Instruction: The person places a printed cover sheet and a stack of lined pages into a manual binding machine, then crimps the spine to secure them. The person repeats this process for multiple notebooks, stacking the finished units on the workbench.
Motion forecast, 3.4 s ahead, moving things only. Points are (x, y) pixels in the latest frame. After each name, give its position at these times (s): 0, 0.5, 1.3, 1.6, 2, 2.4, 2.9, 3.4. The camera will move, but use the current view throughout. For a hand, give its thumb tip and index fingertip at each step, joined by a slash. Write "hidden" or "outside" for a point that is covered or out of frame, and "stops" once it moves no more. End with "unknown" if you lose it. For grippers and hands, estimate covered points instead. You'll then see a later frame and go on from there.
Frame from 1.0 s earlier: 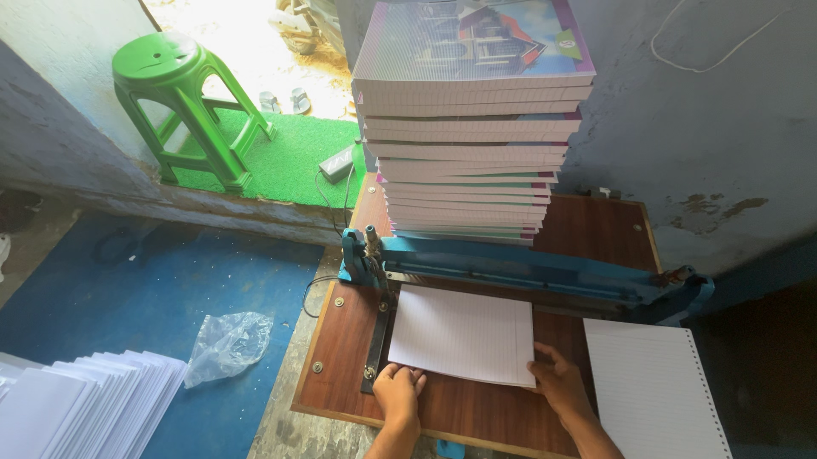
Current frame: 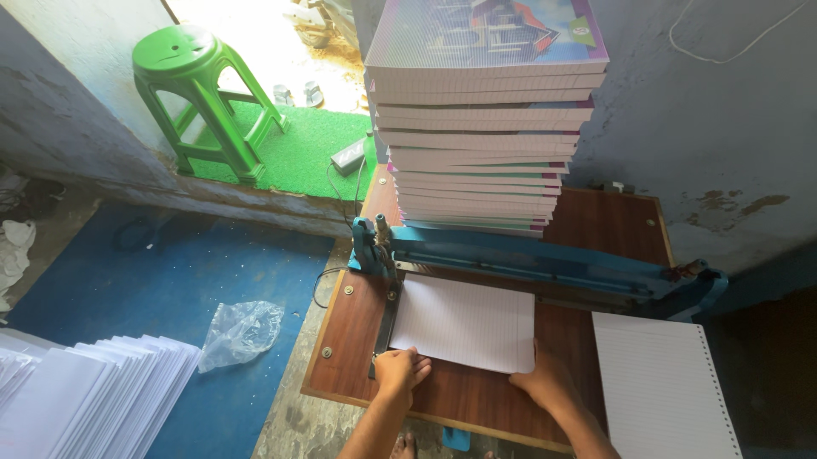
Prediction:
right hand: (511, 380)/(529, 341) (519, 360)/(536, 333) (520, 341)/(527, 322) (512, 346)/(531, 323) (509, 383)/(528, 338) (516, 378)/(533, 341) (514, 376)/(530, 352) (515, 372)/(528, 348)

